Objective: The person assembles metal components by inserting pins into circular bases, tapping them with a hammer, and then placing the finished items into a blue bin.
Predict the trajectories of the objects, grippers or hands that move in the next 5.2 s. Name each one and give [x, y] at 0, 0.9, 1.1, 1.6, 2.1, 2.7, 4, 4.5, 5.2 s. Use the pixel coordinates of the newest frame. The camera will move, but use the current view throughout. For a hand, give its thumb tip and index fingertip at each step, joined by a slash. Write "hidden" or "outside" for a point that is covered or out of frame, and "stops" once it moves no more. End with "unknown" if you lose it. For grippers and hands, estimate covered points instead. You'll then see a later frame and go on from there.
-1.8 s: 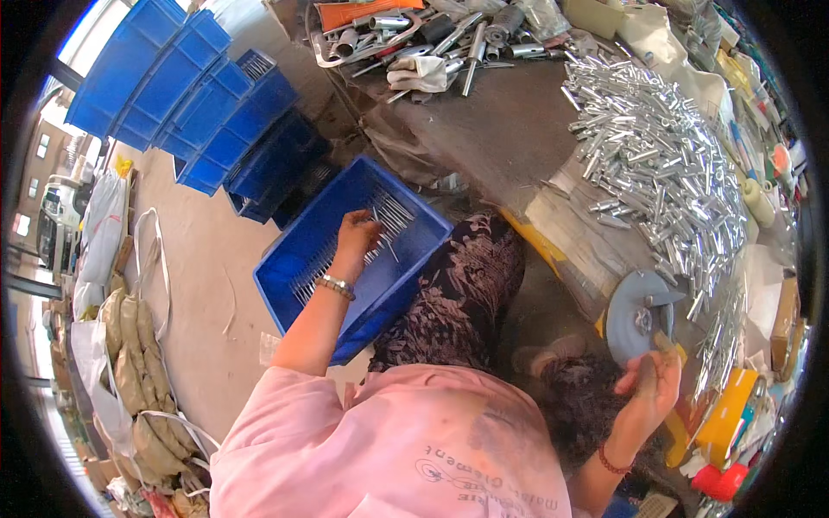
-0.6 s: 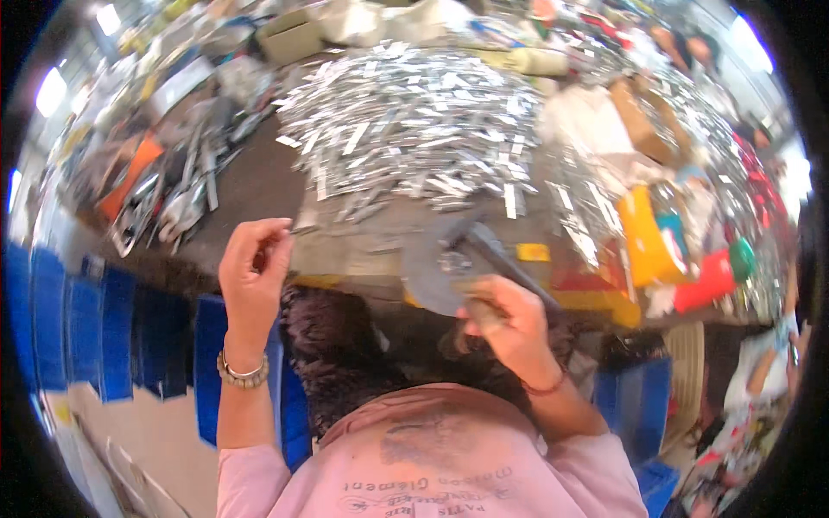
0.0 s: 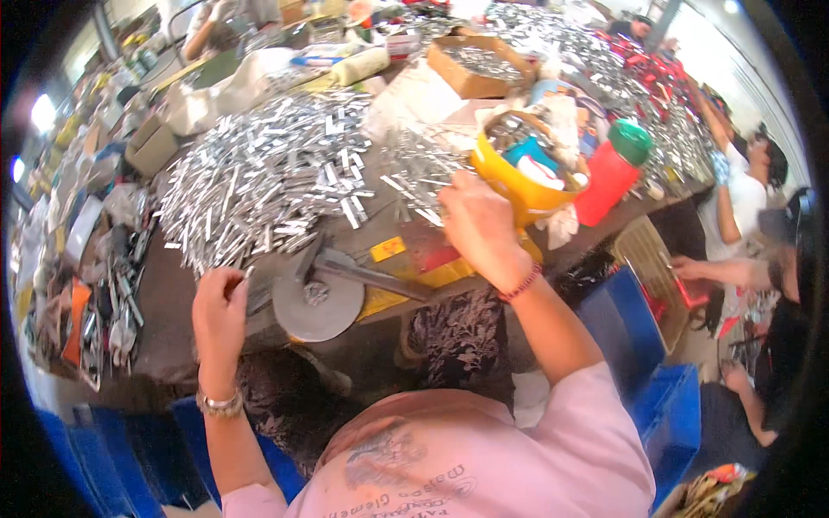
silver cylindrical socket: [246, 273] [263, 321] [289, 309] [289, 321] [297, 318] [298, 321] [296, 325] [294, 326] [300, 320]
thin metal rod: hidden [380, 186] [322, 303] [323, 311] stops
left hand: [240, 282]/[237, 277] [253, 325]/[252, 317] [282, 318]/[277, 311] [291, 329]/[284, 314] [291, 328]/[286, 318] stops
right hand: [452, 208]/[450, 206] [376, 245]/[374, 227] [341, 298]/[340, 283] [355, 314]/[348, 311] [352, 306]/[346, 305] [343, 308]/[341, 307] [453, 202]/[438, 184] [417, 208]/[412, 203] [318, 310]/[307, 306]

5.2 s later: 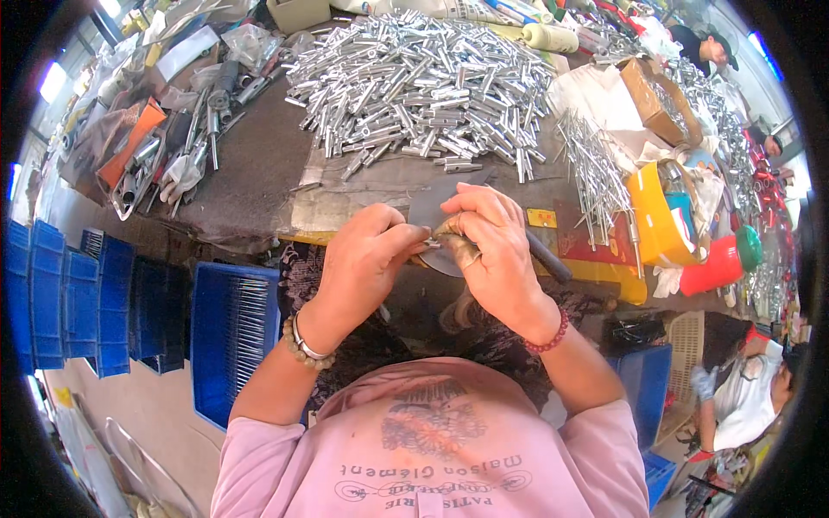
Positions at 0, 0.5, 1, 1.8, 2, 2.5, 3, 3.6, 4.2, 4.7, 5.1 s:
dark metal hammer: [535, 246] [487, 202] [506, 236] [503, 206] stops
silver cylindrical socket: [429, 241] [432, 239] [431, 240] [400, 226] [398, 240] [425, 242] [415, 251] [248, 315] hidden hidden hidden
thin metal rod: [465, 244] [467, 243] [468, 242] [436, 240] [427, 258] [442, 284] [428, 297] [272, 329] hidden hidden hidden
left hand: [415, 250]/[420, 233] [416, 247]/[422, 231] [417, 247]/[422, 230] [384, 228]/[396, 217] [383, 239]/[398, 224] [402, 265]/[403, 225] [414, 274]/[393, 229] [252, 312]/[239, 308] [250, 298]/[242, 295] [191, 233]/[194, 230] [335, 138]/[336, 103]
right hand: [457, 240]/[451, 232] [486, 234]/[485, 211] [516, 267]/[507, 234] [460, 258]/[471, 251] [457, 283]/[466, 270] [449, 313]/[448, 305] [435, 326]/[429, 312] [519, 229]/[514, 216] [529, 240]/[522, 229] [491, 257]/[483, 241] [455, 240]/[441, 235]

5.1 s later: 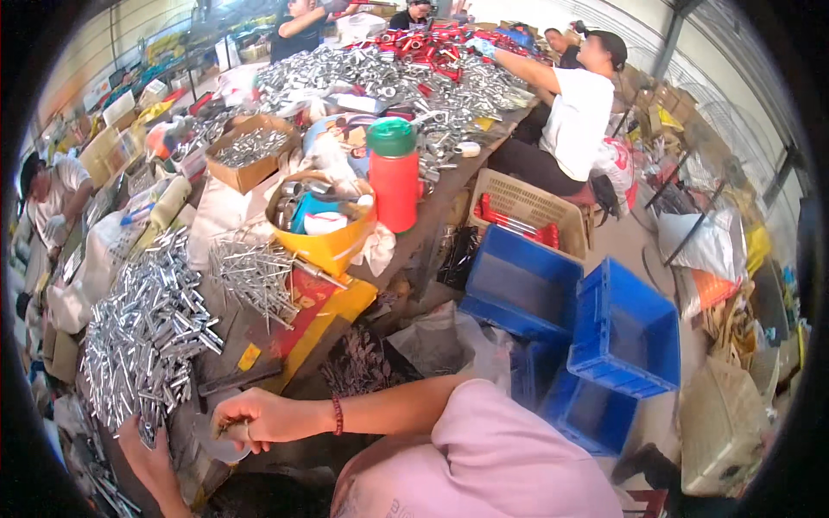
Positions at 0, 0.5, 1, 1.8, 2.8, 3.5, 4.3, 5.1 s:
silver cylindrical socket: hidden hidden hidden hidden [182, 437] [187, 444] [223, 439] [231, 440]
handful of silver sockets: [148, 425] [151, 415] [151, 415] [172, 442] hidden hidden [166, 474] [166, 474]
left hand: [149, 433]/[127, 416] [162, 431]/[143, 417] [159, 430]/[141, 416] [170, 460]/[159, 448] [190, 444]/[177, 433] [186, 451]/[179, 449] [222, 449]/[211, 442] [231, 450]/[222, 443]
right hand: [228, 432]/[222, 437] [228, 435]/[221, 438] [228, 435]/[219, 438] [235, 441]/[220, 441] [250, 431]/[243, 428] [255, 328]/[253, 323] [263, 411]/[249, 409] [247, 415]/[246, 415]

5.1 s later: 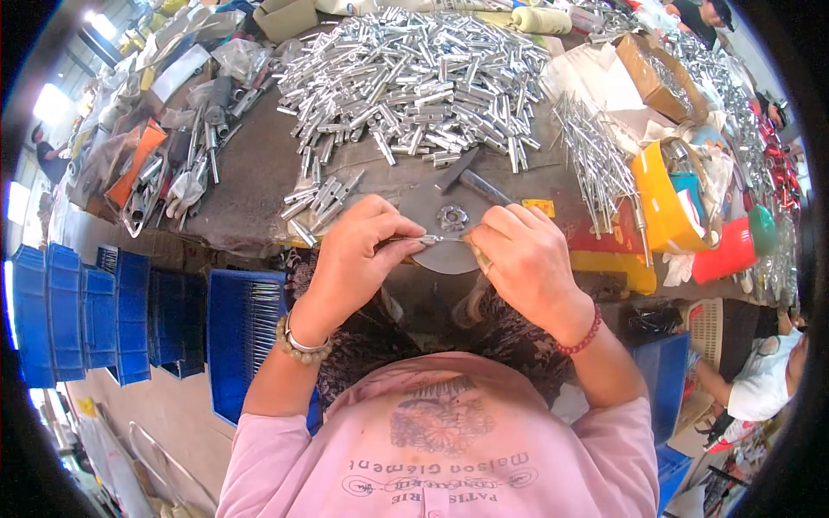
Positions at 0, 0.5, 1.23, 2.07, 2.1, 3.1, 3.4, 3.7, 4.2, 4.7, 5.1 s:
silver cylindrical socket: [426, 240] [424, 242] [422, 242] [397, 243] [394, 242] [421, 244] stops
thin metal rod: [456, 240] [447, 242] [466, 242] [434, 239] [434, 240] [466, 244] stops
left hand: [412, 246]/[414, 233] [413, 251]/[416, 238] [413, 250]/[415, 235] [390, 246]/[388, 240] [384, 246]/[381, 241] [410, 251]/[412, 236] stops
right hand: [481, 246]/[481, 245] [471, 257]/[471, 255] [581, 206]/[581, 193] [549, 201]/[553, 194] [539, 198]/[544, 188] [595, 209]/[592, 193] [554, 212]/[561, 181] [600, 196]/[598, 176] [592, 194]/[586, 183] [591, 199]/[588, 185] [616, 211]/[615, 199]

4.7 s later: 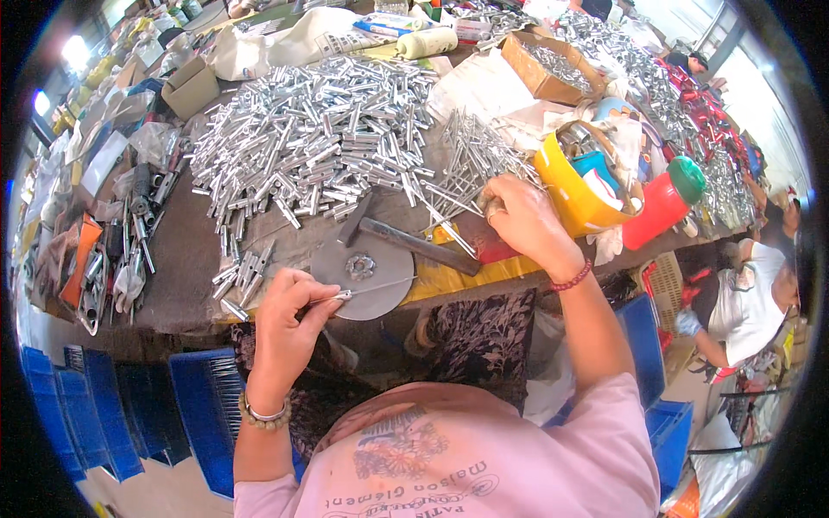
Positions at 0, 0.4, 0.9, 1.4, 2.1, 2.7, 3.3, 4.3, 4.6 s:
right hand: [498, 207]/[492, 195] [527, 211]/[523, 199] [502, 201]/[499, 197] [499, 200]/[499, 193] [496, 204]/[493, 198] [498, 212]/[499, 202] [419, 247]/[415, 238] [369, 283]/[365, 277] [371, 281]/[363, 280]

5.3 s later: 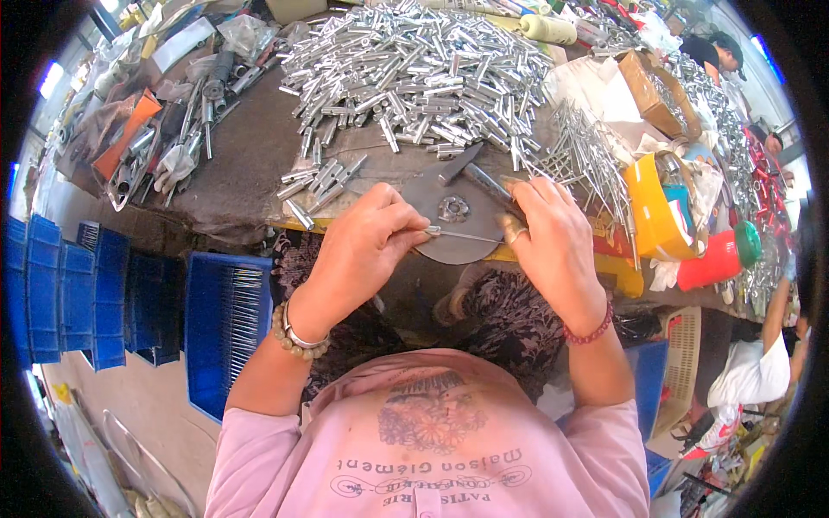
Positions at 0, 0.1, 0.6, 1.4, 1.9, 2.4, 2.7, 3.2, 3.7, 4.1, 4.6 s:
dark metal hammer: [490, 185] [487, 183] [503, 226] [491, 216] [488, 192] stops
silver cylindrical socket: [430, 231] [430, 229] [431, 229] [429, 229] [426, 239] [426, 236] [418, 246] [277, 263] [240, 292] hidden hidden
thin metal rod: [470, 237] [470, 236] [473, 237] [466, 229] [459, 254] [451, 275] [439, 290] [309, 302] hidden hidden hidden
left hand: [417, 237]/[419, 223] [418, 237]/[419, 224] [418, 238]/[417, 225] [417, 238]/[418, 223] [415, 248]/[419, 230] [411, 259]/[399, 217] [413, 258]/[393, 217] [287, 276]/[262, 257] [244, 292]/[230, 293] [242, 285]/[230, 287] [224, 243]/[216, 231]
right hand: [512, 221]/[506, 192] [517, 216]/[511, 187] [528, 263]/[521, 223] [511, 242]/[500, 214] [487, 276]/[492, 273] [467, 298]/[471, 289] [446, 314]/[445, 289] [483, 252]/[477, 233] [524, 225]/[530, 204] [523, 232]/[525, 214] [478, 247]/[483, 233]

